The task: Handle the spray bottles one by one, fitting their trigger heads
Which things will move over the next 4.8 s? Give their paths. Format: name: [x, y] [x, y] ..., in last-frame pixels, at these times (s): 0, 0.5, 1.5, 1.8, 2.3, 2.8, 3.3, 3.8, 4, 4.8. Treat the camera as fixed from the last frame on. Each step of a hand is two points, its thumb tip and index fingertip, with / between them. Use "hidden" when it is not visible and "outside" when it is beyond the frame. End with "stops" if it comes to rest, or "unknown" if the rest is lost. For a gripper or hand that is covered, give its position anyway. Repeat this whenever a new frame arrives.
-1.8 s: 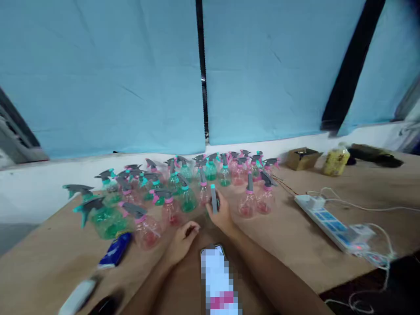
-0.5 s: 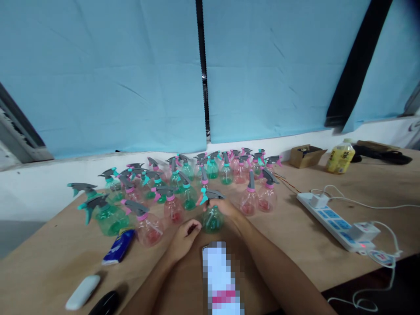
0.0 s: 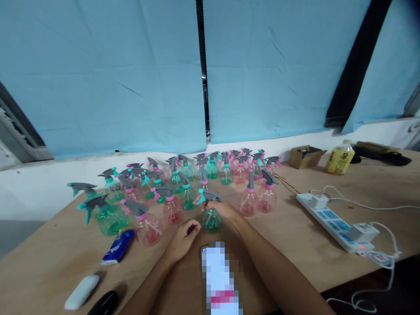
green spray bottle: [211, 214] [210, 216] [223, 195] [224, 191] [223, 188] stops
pink spray bottle: [249, 199] [249, 199] [249, 199] [249, 199] [249, 199] [249, 199] [249, 196] [222, 215] [215, 218] [216, 219]
right hand: [208, 205]/[199, 204] [206, 207]/[199, 206] [218, 194]/[224, 180] [219, 198]/[227, 181] [221, 199]/[226, 180] [223, 204]/[221, 188] [244, 190]/[259, 177] [217, 206]/[212, 198] [211, 210]/[207, 208] [210, 209]/[202, 206]

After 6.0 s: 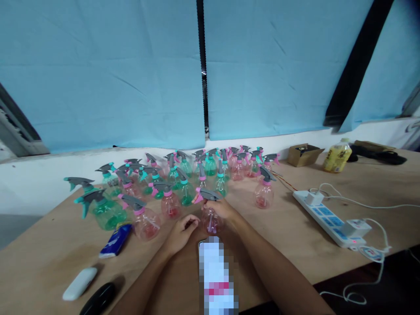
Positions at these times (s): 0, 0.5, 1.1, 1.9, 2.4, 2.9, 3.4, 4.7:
pink spray bottle: [212, 214] [212, 212] [241, 187] [237, 184] stops
pink spray bottle: [264, 192] [264, 192] [264, 192] [264, 192] [266, 188] [248, 192] [213, 214] [213, 213]
right hand: [206, 206]/[204, 207] [206, 203]/[202, 202] [237, 187]/[244, 174] [242, 184]/[257, 168] [265, 178]/[272, 169] [242, 185]/[251, 172] [205, 206]/[200, 199] [207, 206]/[202, 206]

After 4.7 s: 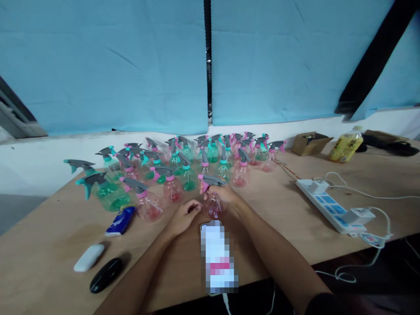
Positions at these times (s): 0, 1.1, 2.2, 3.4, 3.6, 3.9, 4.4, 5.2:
pink spray bottle: [214, 198] [214, 199] [248, 178] [263, 177] stops
pink spray bottle: [148, 204] [148, 204] [146, 202] [160, 207] [162, 208] [182, 206] [207, 195] [209, 200]
left hand: [201, 206]/[203, 209] [200, 206]/[203, 209] [175, 203]/[166, 199] unknown
right hand: [208, 191]/[203, 191] [209, 193]/[203, 193] [243, 176]/[254, 163] [257, 173]/[274, 164] [251, 175]/[266, 167] [220, 187]/[226, 172] [199, 189]/[197, 179] [203, 193]/[197, 191]

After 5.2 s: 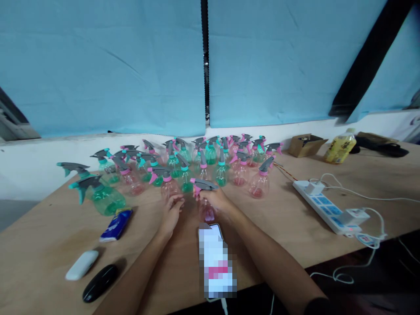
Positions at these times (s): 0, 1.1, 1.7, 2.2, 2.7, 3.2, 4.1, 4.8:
pink spray bottle: [207, 203] hidden [207, 204] [198, 195] [176, 203] [149, 214] [139, 214] [139, 214]
pink spray bottle: [170, 187] [170, 187] [170, 187] [170, 187] [170, 187] [170, 187] [169, 190] [191, 196]
left hand: [183, 200]/[183, 198] [188, 202]/[189, 205] [193, 206]/[193, 211] [196, 215]/[197, 217] [200, 225]/[205, 224] [176, 202]/[182, 205] [179, 197]/[159, 186] [195, 205]/[185, 191]

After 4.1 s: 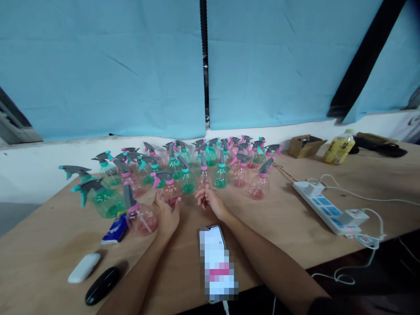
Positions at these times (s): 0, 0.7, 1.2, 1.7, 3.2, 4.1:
pink spray bottle: [171, 192] [192, 198] [210, 206] [210, 206] [211, 206] [207, 199]
left hand: [180, 198]/[160, 188] [196, 207]/[185, 193] [203, 216]/[203, 197] [205, 217]/[205, 200] [200, 211]/[203, 206] [199, 212]/[198, 214]
right hand: [208, 184]/[197, 198] [201, 191]/[200, 184] [201, 194]/[200, 193] [203, 198]/[198, 194] [204, 199]/[199, 197] [209, 190]/[205, 182]

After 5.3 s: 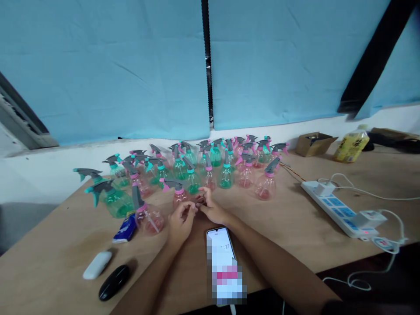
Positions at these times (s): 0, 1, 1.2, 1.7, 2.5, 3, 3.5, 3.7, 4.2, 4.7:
pink spray bottle: [180, 198] [169, 188] stops
green spray bottle: [192, 179] [192, 180] [192, 180] [200, 191] [212, 204] stops
left hand: [193, 208]/[194, 207] [198, 189]/[183, 178] [199, 186]/[183, 176] [206, 200]/[192, 188] [201, 199]/[201, 199] [199, 197]/[200, 200] [197, 196]/[199, 197] [197, 196]/[199, 201] [198, 198]/[200, 205] [199, 197]/[200, 204]
right hand: [197, 205]/[198, 191] [206, 192]/[206, 195] [207, 192]/[206, 192] [208, 192]/[210, 184] [206, 196]/[198, 186] [200, 196]/[194, 191] [200, 196]/[194, 194] stops

